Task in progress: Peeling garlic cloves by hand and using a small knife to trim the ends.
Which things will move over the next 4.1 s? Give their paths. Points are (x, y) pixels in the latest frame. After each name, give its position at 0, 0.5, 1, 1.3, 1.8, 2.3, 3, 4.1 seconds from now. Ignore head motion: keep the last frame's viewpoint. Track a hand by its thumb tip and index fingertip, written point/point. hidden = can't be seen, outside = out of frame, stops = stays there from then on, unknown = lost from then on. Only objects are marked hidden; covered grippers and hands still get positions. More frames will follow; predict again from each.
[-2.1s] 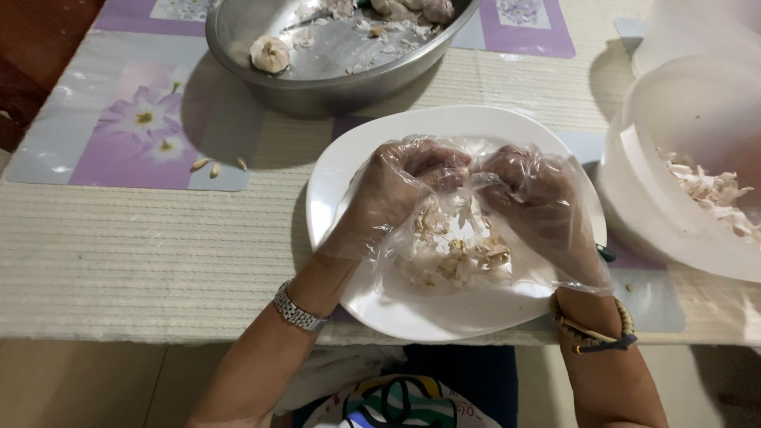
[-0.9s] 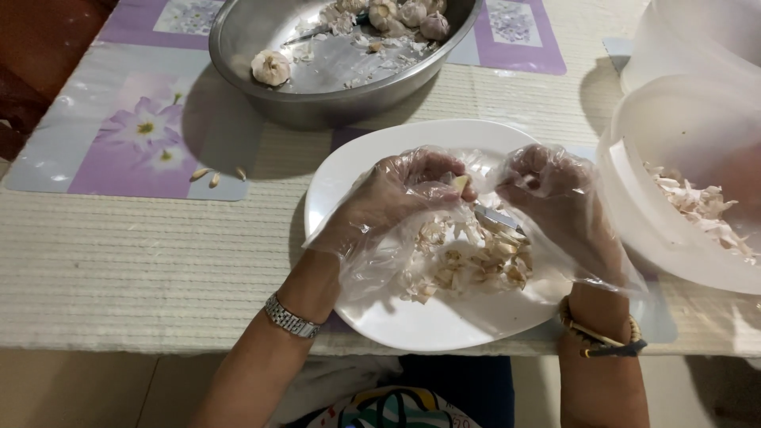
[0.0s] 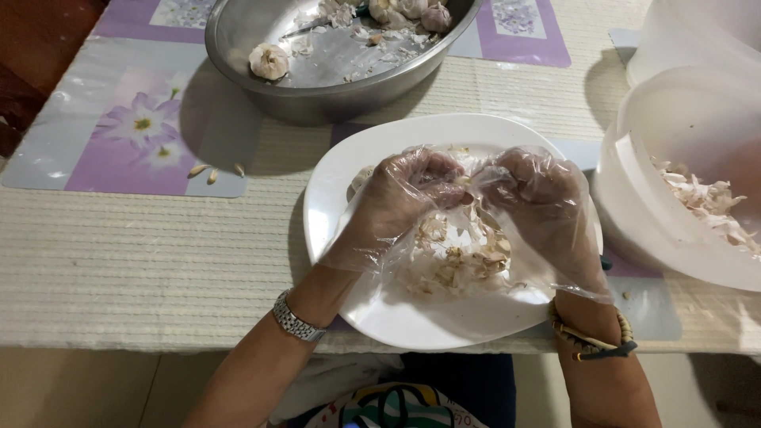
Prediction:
left hand: (472, 195)/(464, 171) (467, 188)/(482, 165) (467, 183)/(476, 172) (467, 196)/(466, 183) (449, 180)/(466, 174) (453, 169)/(464, 151) (472, 189)/(480, 177) (458, 185)/(469, 182)
right hand: (474, 188)/(482, 183) (491, 181)/(493, 169) (477, 194)/(489, 184) (470, 187)/(484, 183) (479, 198)/(488, 170) (494, 191)/(507, 186) (480, 180)/(479, 188) (524, 169)/(519, 168)

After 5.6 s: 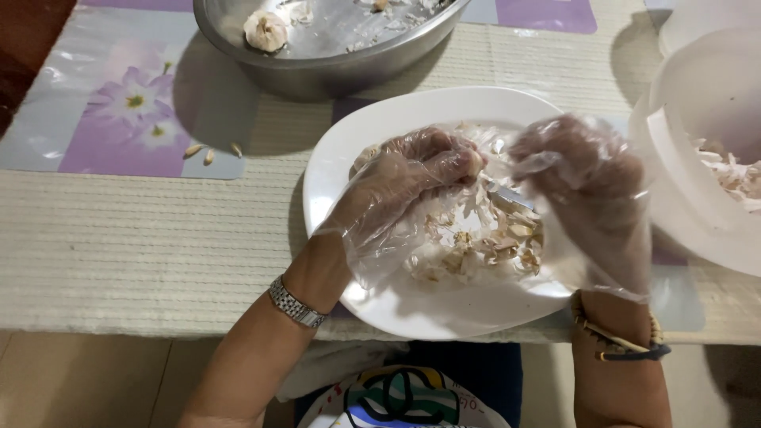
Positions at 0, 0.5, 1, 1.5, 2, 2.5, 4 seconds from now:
pale garlic clove: (476, 162) (483, 163) (486, 175) (479, 165) (485, 168) (486, 168) (485, 154)
left hand: (464, 167)/(467, 160) (399, 158)/(446, 130) (476, 166)/(463, 166) (475, 171)/(486, 153) (476, 188)/(474, 155) (482, 180)/(476, 155) (438, 145)/(441, 151)
right hand: (526, 163)/(531, 154) (493, 172)/(495, 171) (473, 194)/(500, 189) (539, 143)/(534, 149) (527, 159)/(522, 138) (515, 166)/(511, 158) (495, 168)/(499, 172)

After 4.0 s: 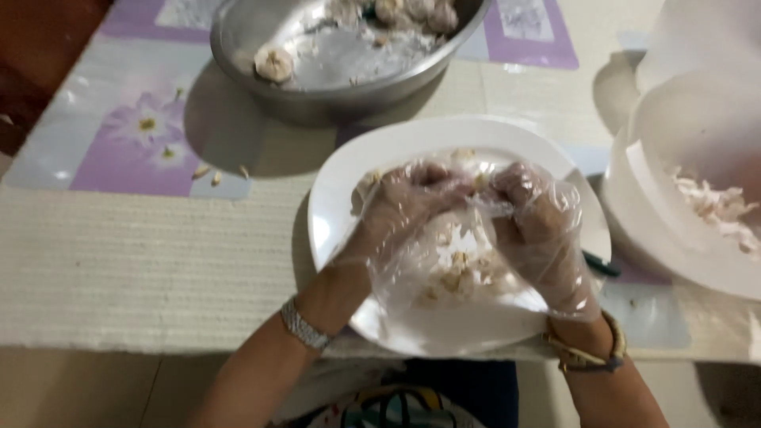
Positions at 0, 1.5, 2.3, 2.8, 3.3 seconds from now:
left hand: (434, 174)/(437, 180) (460, 202)/(467, 176) (483, 199)/(478, 186) (471, 190)/(474, 186) (437, 177)/(452, 178)
right hand: (487, 196)/(491, 199) (548, 191)/(500, 194) (514, 182)/(514, 167) (490, 202)/(502, 195) (466, 205)/(478, 206)

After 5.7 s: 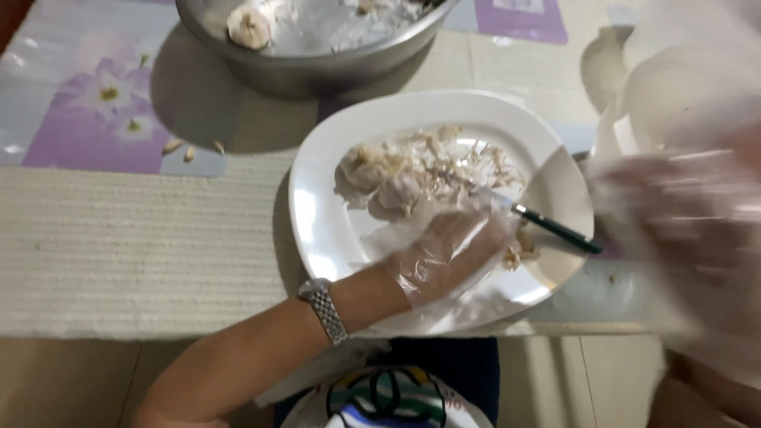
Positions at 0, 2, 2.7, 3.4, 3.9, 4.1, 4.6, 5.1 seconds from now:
small green-handled knife: (523, 212) (515, 176) (513, 158) (473, 160) (465, 140) (458, 138) (471, 115) (458, 145)
small garlic clove with brownish skin: hidden (451, 208) (469, 188) (471, 157) (461, 154) (473, 145) (453, 139) (446, 145)
left hand: (469, 198)/(484, 198) (396, 195)/(402, 201) (479, 188)/(469, 198) (446, 165)/(456, 145) (461, 158)/(442, 155) (471, 156)/(436, 109) (435, 135)/(454, 141) (441, 146)/(420, 112)
right hand: (597, 228)/(616, 167) (486, 224)/(509, 175) (526, 178)/(518, 161) (491, 194)/(484, 193) (494, 179)/(478, 168) (501, 162)/(463, 141) (478, 141)/(468, 103) (447, 182)/(465, 145)

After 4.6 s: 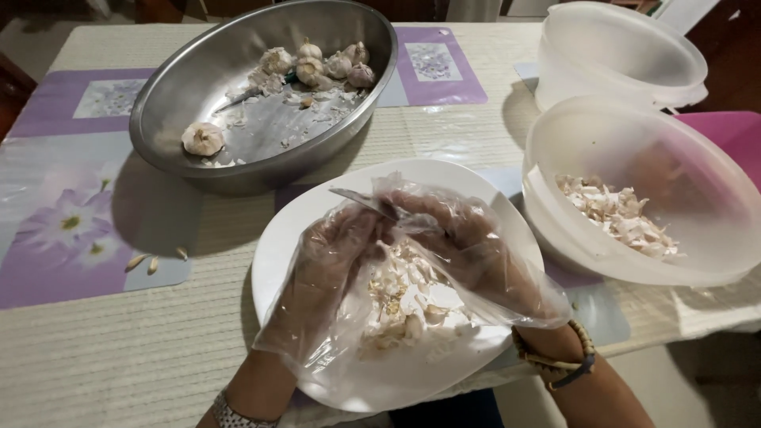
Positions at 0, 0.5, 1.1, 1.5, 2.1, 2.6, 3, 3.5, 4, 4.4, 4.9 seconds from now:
small green-handled knife: (385, 210) (351, 238) (370, 234) (375, 233) (309, 245) (346, 233) (358, 248) (335, 249) (382, 254) (418, 235) (392, 291)
small garlic clove with brownish skin: (385, 221) (382, 226) (383, 235) (402, 234) (405, 237) (401, 235) (397, 238) (404, 240) (406, 242) (400, 245) (403, 233)
left hand: (368, 222)/(388, 221) (378, 228)/(353, 203) (384, 220)/(388, 218) (364, 237)/(405, 231) (378, 241)/(366, 260) (387, 235)/(400, 226) (383, 236)/(396, 239) (393, 229)/(394, 232) (395, 242)/(408, 245) (390, 242)/(403, 242) (391, 231)/(396, 229)
right hand: (399, 228)/(385, 197) (392, 255)/(401, 221) (430, 244)/(435, 223) (444, 246)/(443, 224) (409, 249)/(402, 233) (432, 218)/(424, 233) (433, 256)/(422, 256) (422, 254)/(409, 236) (450, 262)/(432, 240) (447, 238)/(436, 238) (433, 231)/(435, 220)

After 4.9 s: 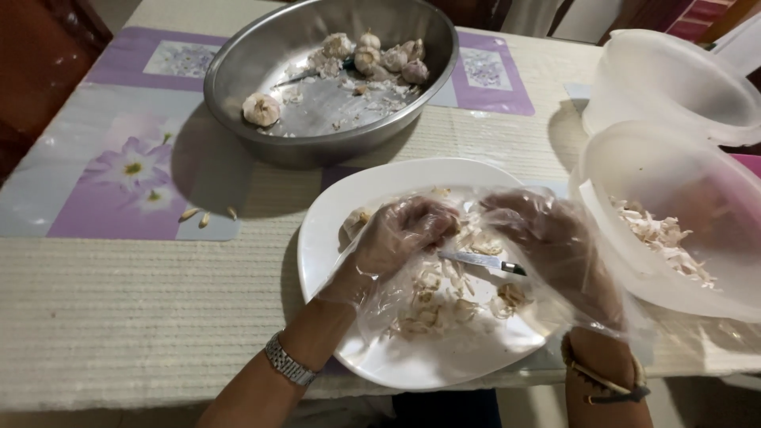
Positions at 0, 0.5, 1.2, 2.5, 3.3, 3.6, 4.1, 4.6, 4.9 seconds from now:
small garlic clove with brownish skin: (457, 225) (452, 226) (454, 226) (468, 239) (440, 221) (449, 224) (448, 217) (464, 234) (468, 240)
left hand: (446, 220)/(449, 220) (438, 216)/(439, 219) (450, 228)/(449, 216) (459, 247)/(471, 237) (444, 218)/(444, 210) (439, 217)/(440, 211) (427, 207)/(435, 201) (439, 226)/(458, 218) (439, 227)/(455, 234)
right hand: (488, 226)/(490, 217) (456, 231)/(459, 220) (454, 233)/(463, 237) (492, 212)/(496, 208) (457, 242)/(462, 219) (458, 235)/(463, 223) (489, 211)/(483, 201) (481, 223)/(479, 212) (489, 235)/(479, 223)

